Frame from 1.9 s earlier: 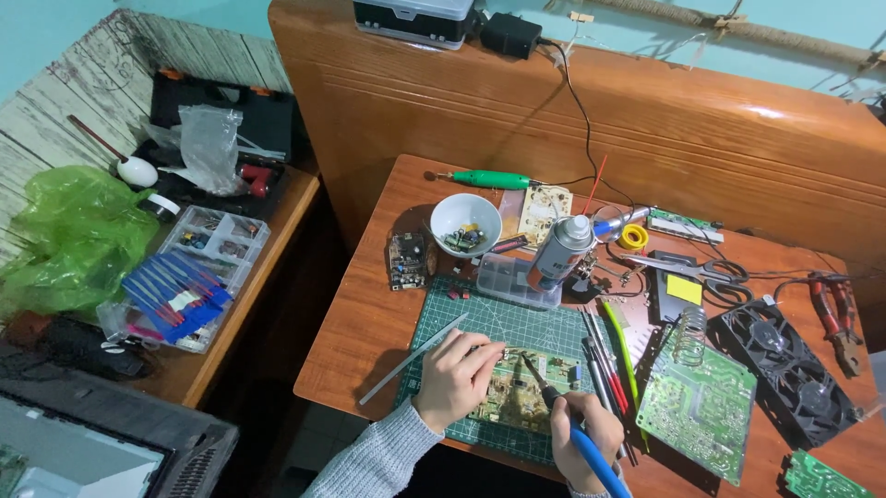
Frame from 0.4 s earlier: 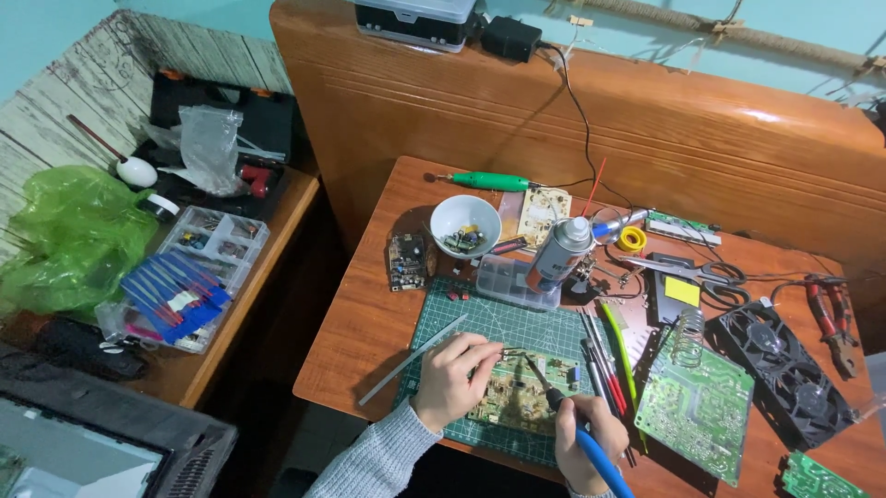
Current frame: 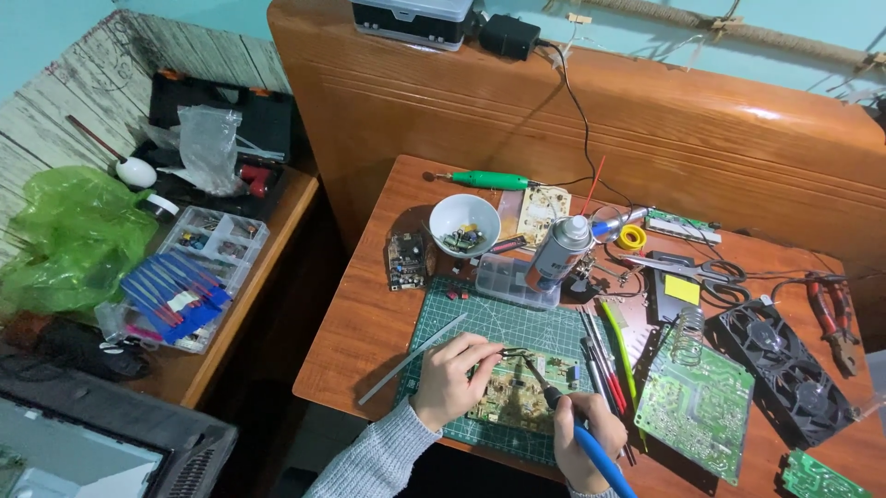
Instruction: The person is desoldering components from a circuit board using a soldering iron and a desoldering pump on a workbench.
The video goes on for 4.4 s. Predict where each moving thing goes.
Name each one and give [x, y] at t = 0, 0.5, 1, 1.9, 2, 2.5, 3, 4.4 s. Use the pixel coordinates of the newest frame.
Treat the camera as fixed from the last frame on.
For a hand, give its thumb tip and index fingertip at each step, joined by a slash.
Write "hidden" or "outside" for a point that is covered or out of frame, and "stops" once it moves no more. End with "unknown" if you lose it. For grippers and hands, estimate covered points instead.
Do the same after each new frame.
blue soldering iron: [574, 426] [575, 428] [573, 427] [626, 452] [625, 453] [658, 466] [678, 475] [644, 454]
black tweezers: [504, 353] [504, 354] [504, 352] [513, 386] [514, 389] [519, 407] [517, 392] [510, 393]
tan and green circuit board: [523, 389] [523, 389] [523, 389] [523, 389] [523, 389] [525, 388] [525, 367] [519, 368]
left hand: [496, 353]/[501, 346] [497, 353]/[500, 345] [498, 354]/[500, 347] [504, 371]/[504, 364] [505, 382]/[507, 374] [527, 439]/[526, 416] [526, 404]/[513, 384] [512, 397]/[498, 391]
right hand: [565, 397]/[563, 404] [565, 398]/[564, 407] [562, 397]/[561, 405] [642, 443]/[631, 429] [637, 444]/[626, 432] [675, 449]/[651, 439] [688, 451]/[667, 447] [647, 432]/[632, 435]

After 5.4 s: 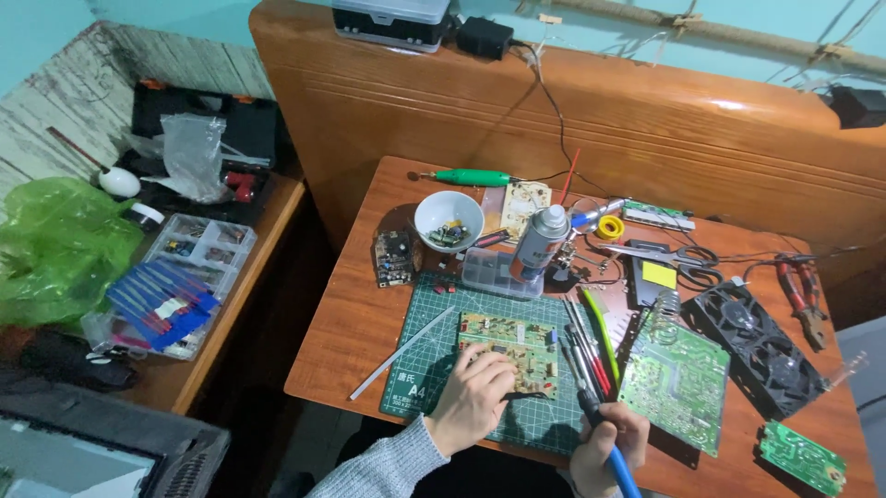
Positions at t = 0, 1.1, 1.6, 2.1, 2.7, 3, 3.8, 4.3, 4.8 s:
blue soldering iron: [601, 427] [649, 388] [660, 359] stops
black tweezers: hidden [526, 383] [512, 374] [512, 377] [531, 359] [550, 355] [526, 365] [509, 373] [453, 372]
silver craft knife: [580, 364] [580, 364] [580, 364] [580, 364] [580, 364] [580, 364] [580, 364] [573, 383] [583, 386]
left hand: [503, 389]/[512, 386] [510, 382]/[516, 379] [506, 375]/[512, 369] [504, 377]/[508, 371] [526, 365]/[523, 361] [546, 359]/[543, 355] [535, 363]/[534, 361] [506, 377]/[508, 372] [459, 372]/[456, 367]
right hand: [612, 422]/[605, 414] [631, 391]/[659, 370] [646, 381]/[675, 356] [642, 386]/[686, 365] [608, 394]/[602, 372] [601, 401]/[632, 365] [566, 407]/[579, 379] [574, 402]/[580, 386] [583, 401]/[595, 381]

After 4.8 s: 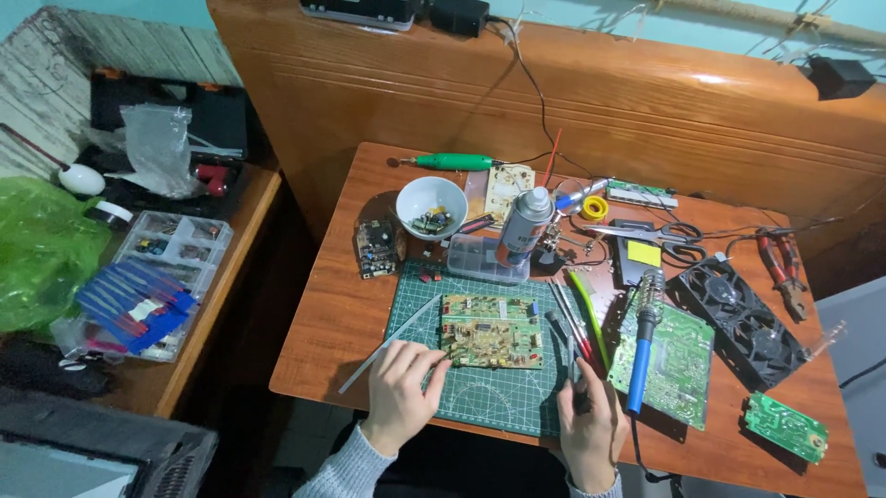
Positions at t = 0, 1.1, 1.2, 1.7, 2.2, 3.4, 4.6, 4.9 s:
black tweezers: [440, 361] [418, 361] stops
translucent glue stick: [390, 340] [405, 332] [415, 391] [449, 398] [443, 389] [440, 400] stops
silver craft knife: [572, 368] [561, 366] [562, 366] [557, 404] [567, 434] [531, 451] stops
left hand: [448, 361]/[444, 356] [410, 338]/[407, 314] [446, 368]/[455, 354] [475, 395]/[477, 401] [504, 386]/[499, 387] [507, 397]/[490, 404] [506, 399]/[493, 409] [507, 400]/[493, 412]
right hand: [572, 383]/[583, 362] [569, 376]/[570, 381] [565, 376]/[572, 378] [561, 408]/[545, 387] [563, 412]/[553, 393] [519, 432]/[521, 432] [519, 425]/[522, 435] [518, 422]/[523, 435]

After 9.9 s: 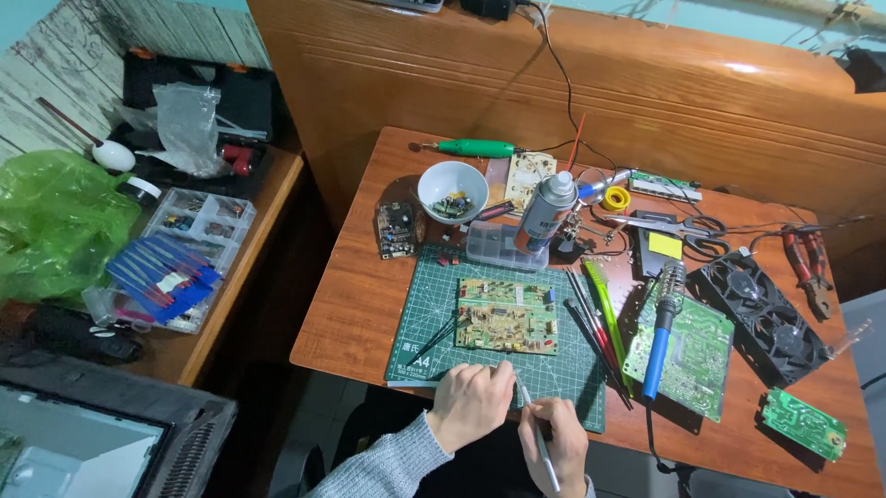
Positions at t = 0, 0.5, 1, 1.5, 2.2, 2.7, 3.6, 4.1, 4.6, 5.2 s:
black tweezers: [433, 340] [433, 340] [433, 340] [433, 340] [433, 340] [433, 340] [439, 334] [471, 359] [499, 355] [499, 365]
translucent glue stick: [448, 383] [448, 382] [448, 381] [448, 383] [448, 386] [386, 338] stops
silver craft knife: [539, 436] [535, 434] [532, 429] [534, 431] [536, 428] [545, 431] [546, 430] [560, 438] [574, 429] [586, 418]
left hand: [513, 374]/[501, 386] [513, 376]/[502, 387] [513, 379]/[501, 390] [512, 375]/[502, 387] [514, 385]/[500, 397] [440, 311]/[440, 303] [444, 338]/[435, 332] [468, 365]/[468, 364] [483, 356]/[493, 355] [482, 358]/[489, 366]
right hand: [526, 409]/[535, 423] [525, 408]/[530, 422] [522, 401]/[525, 413] [523, 404]/[531, 413] [527, 403]/[532, 411] [535, 406]/[544, 424] [535, 402]/[543, 422] [543, 404]/[547, 415] [563, 400]/[565, 407] [572, 386]/[577, 385]

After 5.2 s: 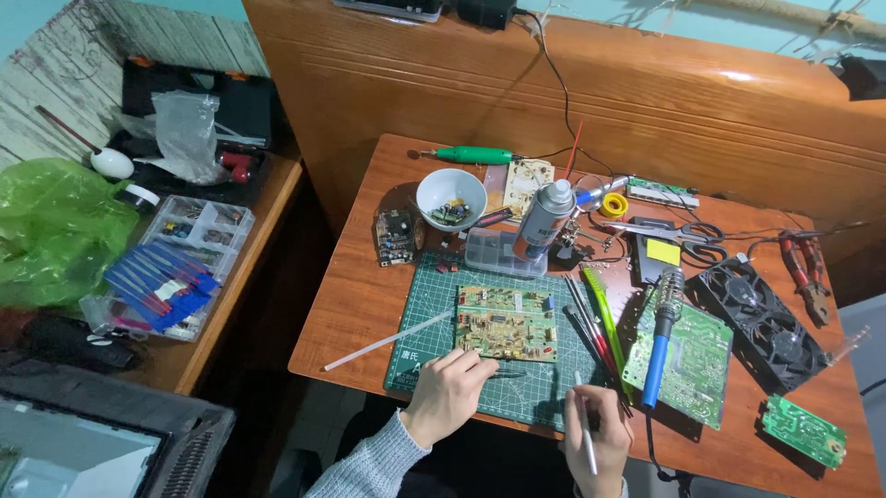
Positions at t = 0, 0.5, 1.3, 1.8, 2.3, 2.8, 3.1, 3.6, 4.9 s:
silver craft knife: [586, 426] [588, 407] [588, 436] [594, 424] [588, 430] [595, 422] [588, 422] [580, 385] [591, 375]
right hand: [572, 393]/[576, 392] [579, 393]/[586, 381] [577, 419]/[579, 419] [587, 401]/[584, 405] [578, 418]/[578, 415] [588, 405]/[586, 407] [582, 411]/[581, 408] [573, 372]/[570, 362] [591, 382]/[592, 362]

